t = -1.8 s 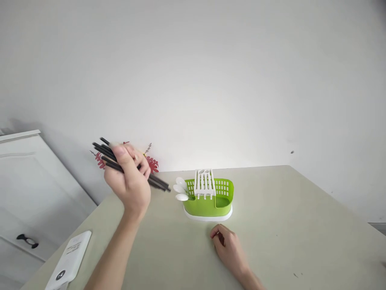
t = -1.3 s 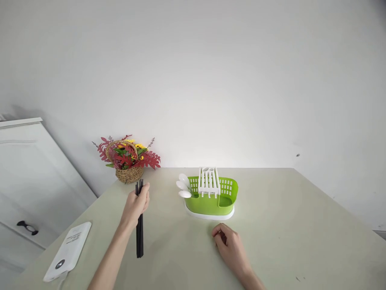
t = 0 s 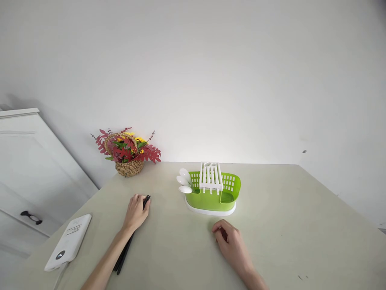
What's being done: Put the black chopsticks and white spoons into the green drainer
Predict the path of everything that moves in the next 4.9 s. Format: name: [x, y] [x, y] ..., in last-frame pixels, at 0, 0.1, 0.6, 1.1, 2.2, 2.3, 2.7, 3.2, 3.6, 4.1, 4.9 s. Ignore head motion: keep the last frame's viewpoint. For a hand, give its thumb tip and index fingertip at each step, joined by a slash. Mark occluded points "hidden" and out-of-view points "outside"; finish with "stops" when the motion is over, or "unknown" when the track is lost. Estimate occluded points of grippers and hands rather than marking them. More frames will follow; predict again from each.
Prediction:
bunch of black chopsticks: [131, 237] [131, 237] [137, 223] stops
bunch of white spoons: [187, 184] [187, 184] [187, 184] [187, 184] [188, 179] [187, 179] [191, 177] [191, 178] [192, 177] [188, 176] [163, 180]
left hand: [150, 201]/[149, 202] [150, 201]/[148, 199] [139, 182]/[139, 181] [183, 189]/[176, 174] [192, 180]/[193, 178] [192, 178]/[193, 179] [198, 174]/[196, 179] [197, 172]/[194, 179] [197, 172]/[193, 179] [188, 156]/[185, 167] [163, 153]/[157, 161]

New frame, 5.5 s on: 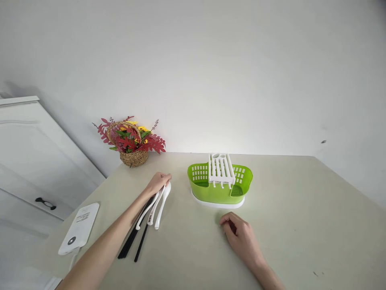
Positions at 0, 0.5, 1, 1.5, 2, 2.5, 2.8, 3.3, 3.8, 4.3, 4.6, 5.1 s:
bunch of white spoons: [157, 206] [160, 211] [168, 217] [171, 218] [168, 216] stops
green drainer with white rack: [220, 183] [220, 183] [220, 183] [220, 183] [220, 183] [220, 183] [220, 183] [220, 183] [220, 181] [205, 171] [182, 165] [171, 164]
left hand: [172, 177]/[165, 186] [176, 184]/[172, 193] [181, 186]/[176, 197] [181, 185]/[176, 198] [175, 185]/[172, 197] [191, 186]/[191, 191] [201, 224]/[202, 204] [198, 222]/[202, 202] [240, 202]/[243, 176] [213, 178]/[215, 162] [188, 167]/[187, 155] [172, 167]/[172, 155]

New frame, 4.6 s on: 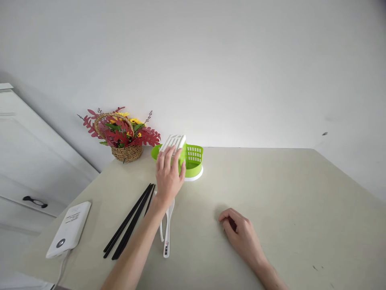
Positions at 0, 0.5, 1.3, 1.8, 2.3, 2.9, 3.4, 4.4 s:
green drainer with white rack: [177, 160] [165, 160] stops
left hand: [184, 163]/[183, 150] [167, 163]/[166, 150] [216, 233]/[228, 218] [216, 250]/[216, 223] [216, 252]/[220, 225] [216, 253]/[220, 227] stops

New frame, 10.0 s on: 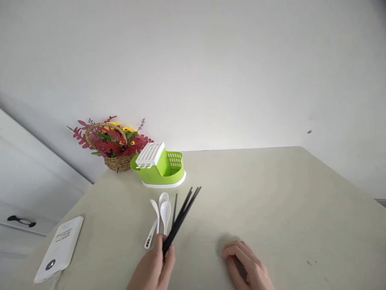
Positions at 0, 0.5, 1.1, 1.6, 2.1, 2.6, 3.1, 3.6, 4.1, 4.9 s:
bunch of black chopsticks: [175, 230] [202, 225] [202, 224] [204, 228] [206, 229] [205, 233] stops
left hand: [170, 254]/[171, 245] [198, 234]/[199, 231] [198, 229]/[200, 227] [199, 235]/[203, 231] [202, 237]/[204, 232] [173, 223]/[164, 211] [169, 229]/[157, 215] [166, 230]/[155, 216] [164, 230]/[154, 221] [168, 230]/[160, 231]

